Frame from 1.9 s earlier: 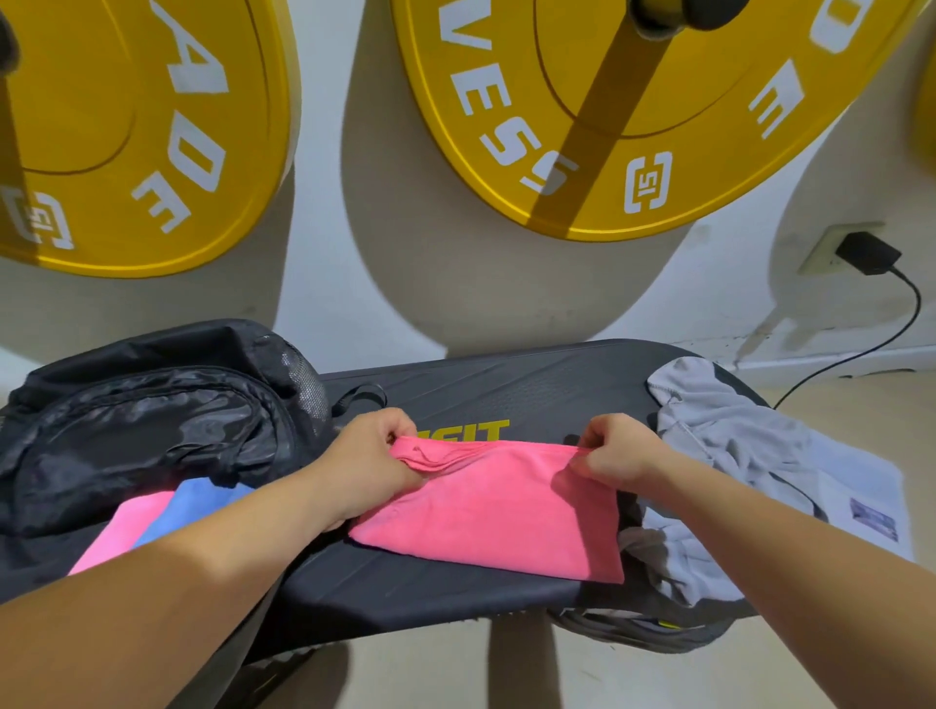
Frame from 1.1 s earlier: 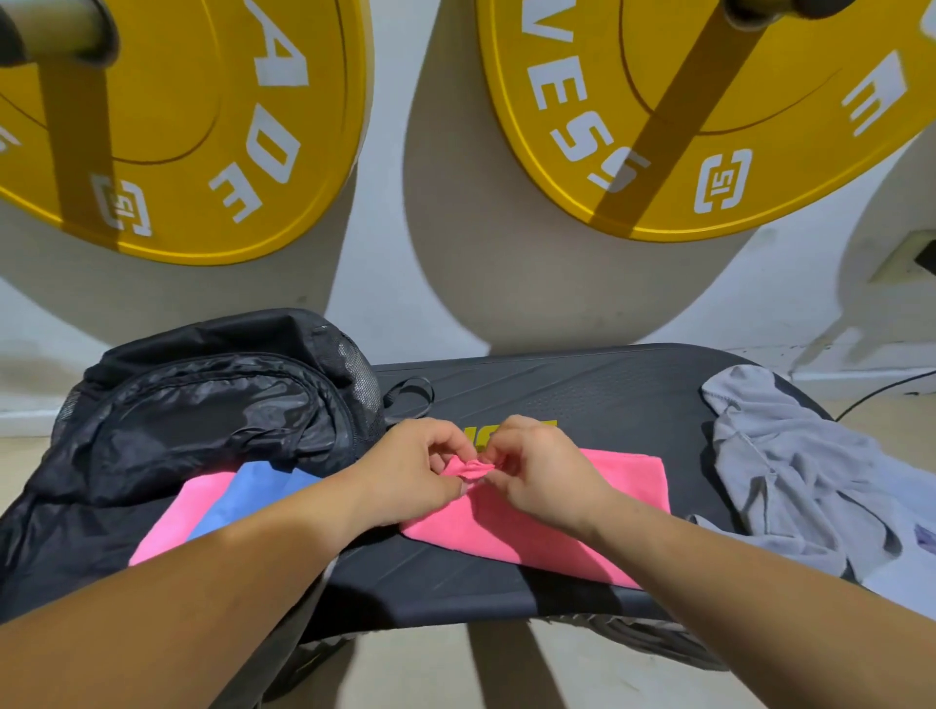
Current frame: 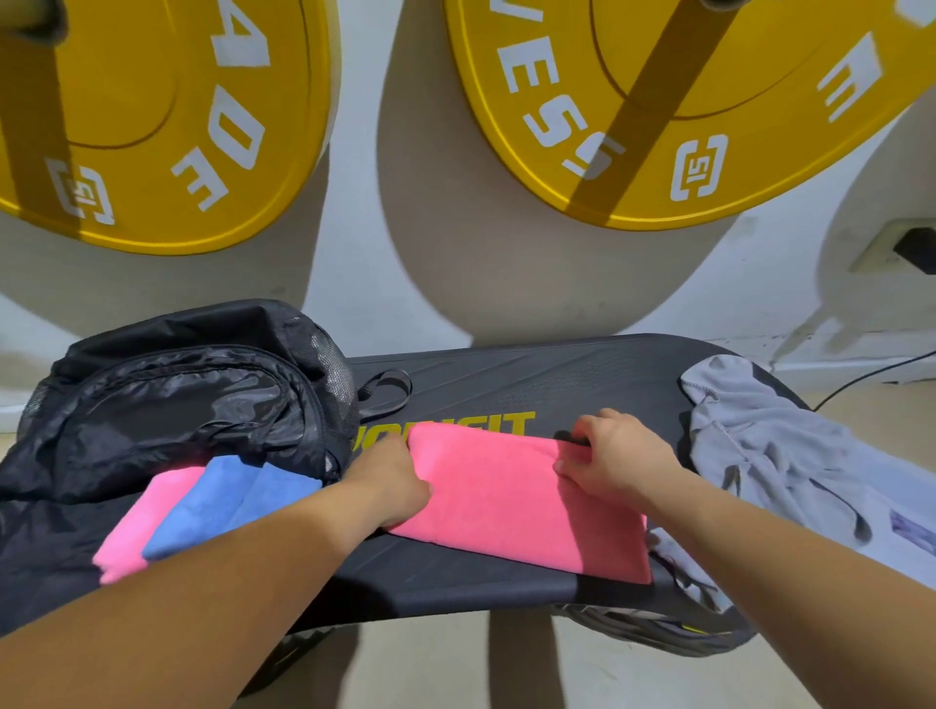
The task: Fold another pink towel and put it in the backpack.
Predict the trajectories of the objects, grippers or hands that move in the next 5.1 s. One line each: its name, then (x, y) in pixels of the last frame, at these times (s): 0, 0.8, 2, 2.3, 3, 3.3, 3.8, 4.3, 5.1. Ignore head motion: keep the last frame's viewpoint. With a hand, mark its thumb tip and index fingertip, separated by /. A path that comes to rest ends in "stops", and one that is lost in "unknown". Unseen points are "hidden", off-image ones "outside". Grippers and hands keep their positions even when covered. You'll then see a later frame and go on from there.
pink towel: (515, 500) (504, 440) (501, 457) (501, 452) (490, 464) (491, 467) (490, 463) (484, 478) (482, 469)
left hand: (426, 485)/(406, 466) (474, 450)/(474, 450) (463, 561)/(457, 557) (448, 545)/(456, 542) (450, 542)/(434, 557) (438, 531)/(433, 537) (452, 553)/(458, 554) (436, 547)/(444, 544) (453, 544)/(465, 536)
right hand: (556, 459)/(578, 448) (565, 465)/(600, 495) (561, 548)/(559, 543) (519, 574)/(532, 546) (535, 530)/(538, 528) (537, 522)/(555, 518) (538, 549)/(550, 547) (550, 528)/(561, 534) (554, 542)/(548, 531)

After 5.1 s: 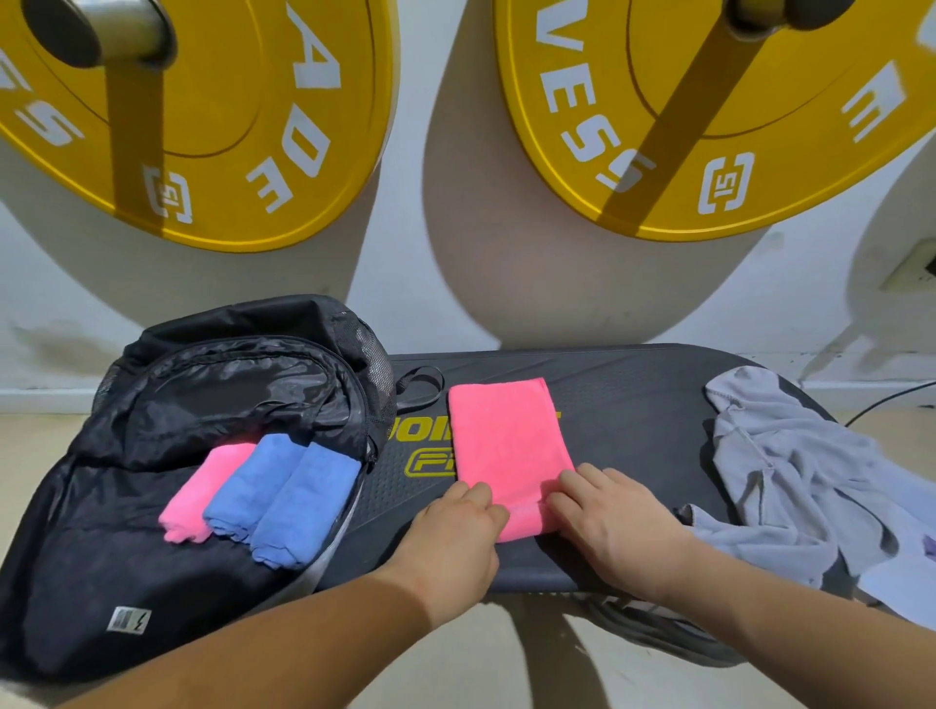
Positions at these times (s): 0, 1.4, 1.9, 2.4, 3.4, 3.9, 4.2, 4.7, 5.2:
pink towel: (510, 459) (506, 485) (505, 479) (503, 479) (510, 502) (501, 500) (494, 523) (513, 509) (293, 442)
left hand: (482, 527)/(493, 521) (469, 523)/(484, 517) (477, 555)/(483, 527) (458, 491)/(467, 483) (462, 482)/(479, 474) (467, 477)/(489, 473) (466, 509)/(485, 501) (502, 521)/(511, 492) (208, 473)/(218, 453)
right hand: (577, 534)/(571, 522) (542, 517)/(550, 513) (534, 521)/(536, 503) (540, 498)/(525, 475) (545, 481)/(536, 472) (518, 495)/(515, 480) (522, 516)/(514, 490) (525, 509)/(527, 479) (309, 434)/(289, 405)

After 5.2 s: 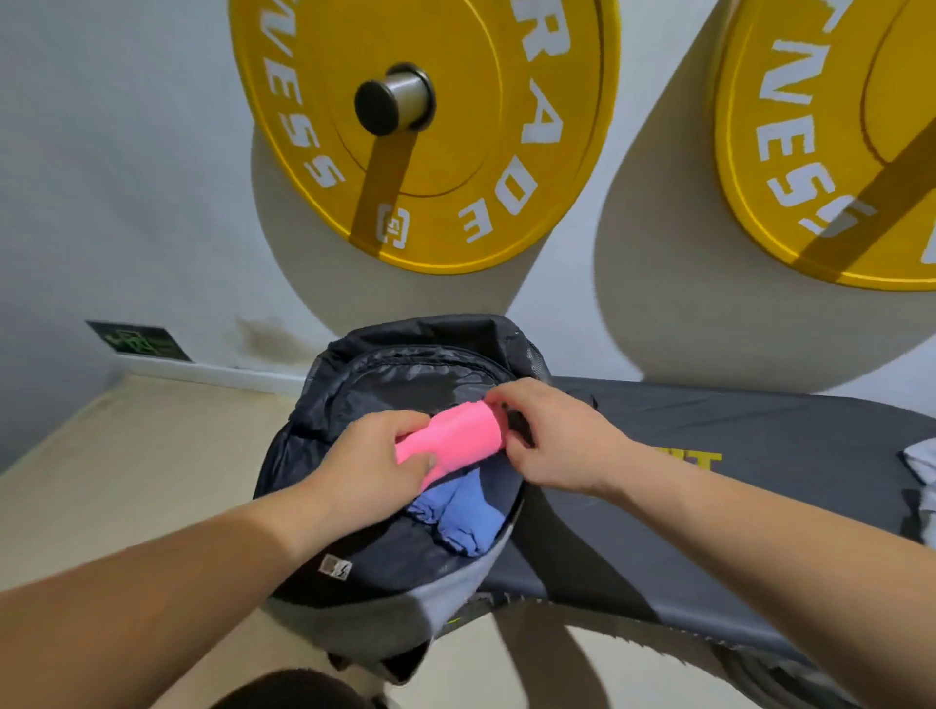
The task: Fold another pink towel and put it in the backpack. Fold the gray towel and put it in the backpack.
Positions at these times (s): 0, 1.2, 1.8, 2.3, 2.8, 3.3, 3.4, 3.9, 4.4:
pink towel: (452, 441) (401, 455) (351, 467) stops
gray towel: (924, 482) (924, 482) (924, 482) outside (815, 570) (680, 606) (655, 597) (692, 571) (672, 604)
left hand: (425, 456)/(430, 441) (393, 451)/(402, 434) (820, 568)/(822, 581) (768, 570)/(765, 576) (734, 495)/(749, 413) (677, 539)/(630, 519) (647, 552)/(593, 523) (580, 474)/(544, 485) (701, 475)/(716, 422)
right hand: (510, 436)/(488, 409) (463, 437)/(461, 406) (903, 527)/(922, 524) outside (791, 462)/(812, 475) (815, 435)/(848, 461) (820, 456)/(838, 479) outside (713, 452)/(713, 479)

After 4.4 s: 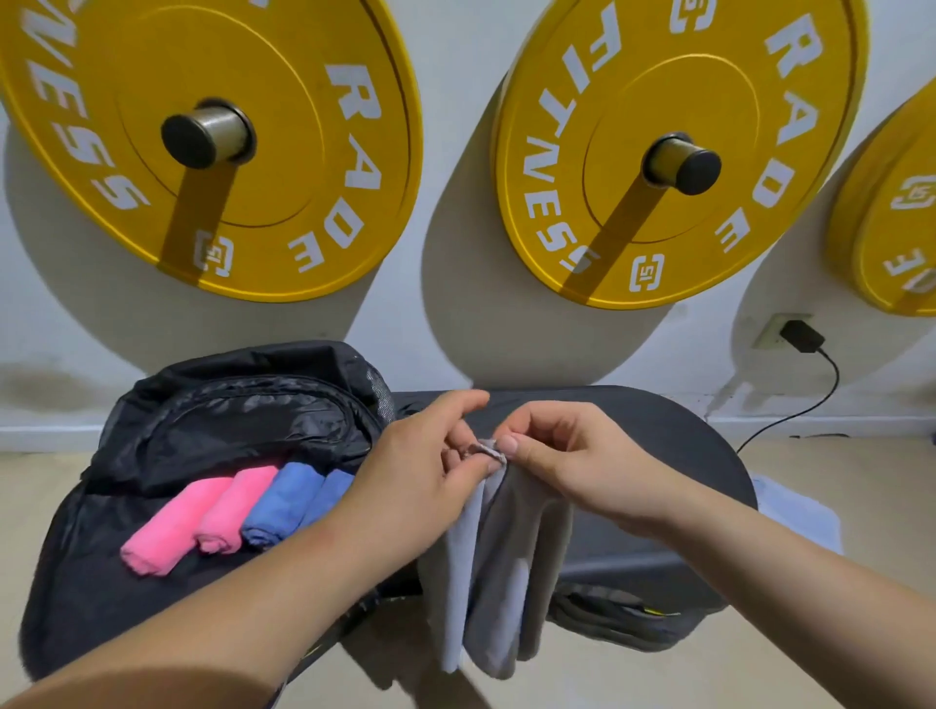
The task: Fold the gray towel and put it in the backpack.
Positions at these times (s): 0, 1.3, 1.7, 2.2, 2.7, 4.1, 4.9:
gray towel: (494, 563) (492, 547) (490, 546) (476, 558) (476, 518) (543, 526) (540, 482)
left hand: (493, 455)/(499, 415) (477, 429)/(491, 428) (479, 428)/(497, 428) (485, 459)/(487, 443) (474, 400)/(482, 406) (414, 406)/(428, 404) (414, 495)/(421, 508)
right hand: (499, 437)/(501, 457) (496, 428)/(492, 441) (490, 430)/(500, 449) (504, 486)/(464, 452) (482, 508)/(503, 490) (660, 414)/(659, 421) (648, 523)/(654, 519)

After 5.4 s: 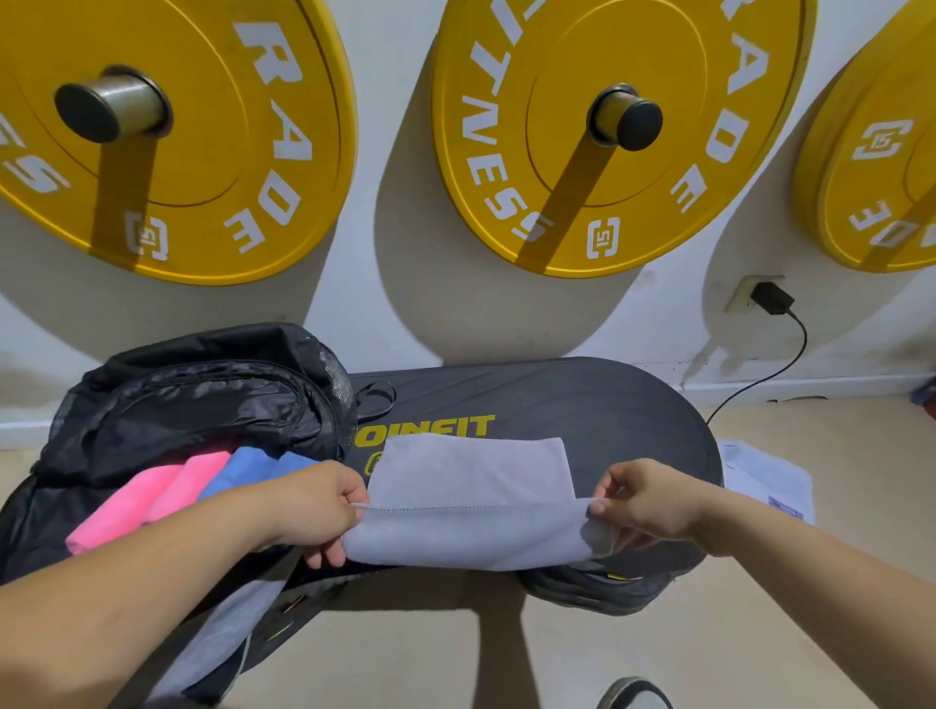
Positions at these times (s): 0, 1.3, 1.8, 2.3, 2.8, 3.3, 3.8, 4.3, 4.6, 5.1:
gray towel: (475, 504) (477, 482) (479, 491) (471, 496) (466, 489) (469, 484) (483, 487) (474, 442) (478, 450) (465, 436)
left hand: (347, 510)/(361, 523) (418, 442)/(418, 432) (416, 478)/(408, 483) (420, 445)/(420, 452) (381, 409)/(401, 397) (410, 469)/(381, 463) (380, 495)/(392, 467) (414, 359)/(427, 347) (462, 466)/(463, 459) (447, 510)/(459, 503)
right hand: (589, 504)/(600, 512) (537, 446)/(540, 441) (436, 436)/(456, 450) (431, 453)/(439, 442) (422, 435)/(439, 425) (472, 446)/(491, 429) (530, 441)/(540, 441) (527, 472)/(545, 495) (519, 470)/(549, 480) (475, 528)/(489, 497)

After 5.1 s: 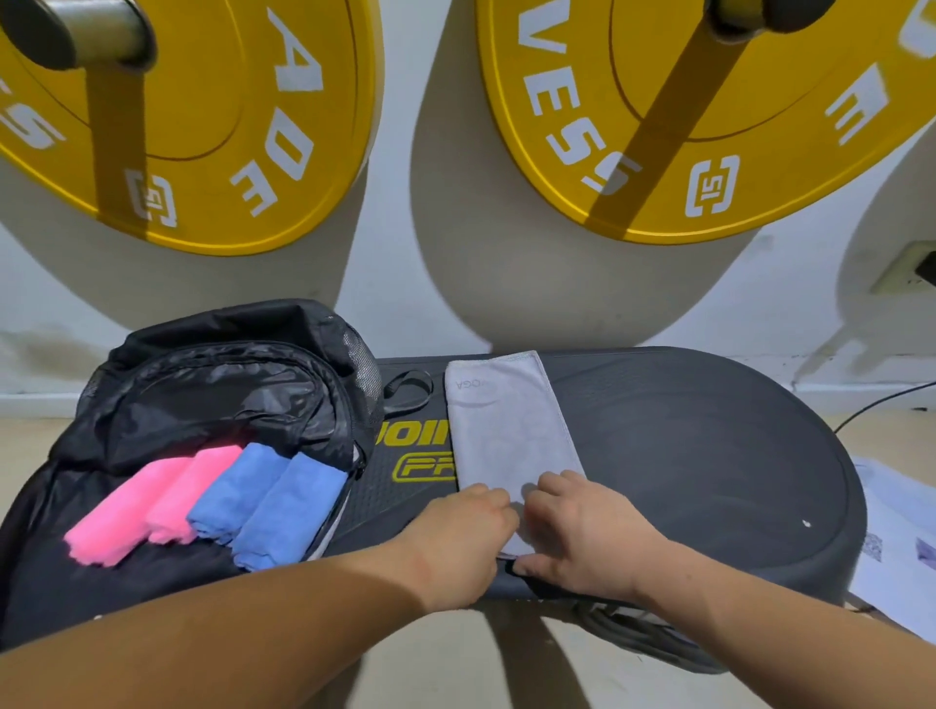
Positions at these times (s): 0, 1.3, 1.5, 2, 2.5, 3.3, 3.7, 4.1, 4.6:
gray towel: (510, 446) (493, 458) (493, 459) (493, 478) (491, 474) (485, 479) (486, 476) (488, 498) (488, 485)
left hand: (483, 540)/(500, 531) (440, 535)/(464, 530) (439, 553)/(460, 535) (436, 532)/(445, 531) (421, 593)/(432, 576) (417, 566)/(445, 549) (430, 532)/(453, 521) (427, 512)/(447, 494) (441, 523)/(461, 490)
right hand: (519, 568)/(538, 526) (555, 548)/(539, 538) (542, 560)/(543, 555) (536, 521)/(552, 528) (525, 576)/(537, 552) (533, 509)/(541, 506) (544, 533)/(531, 504) (528, 497)/(546, 496) (534, 528)/(532, 491)

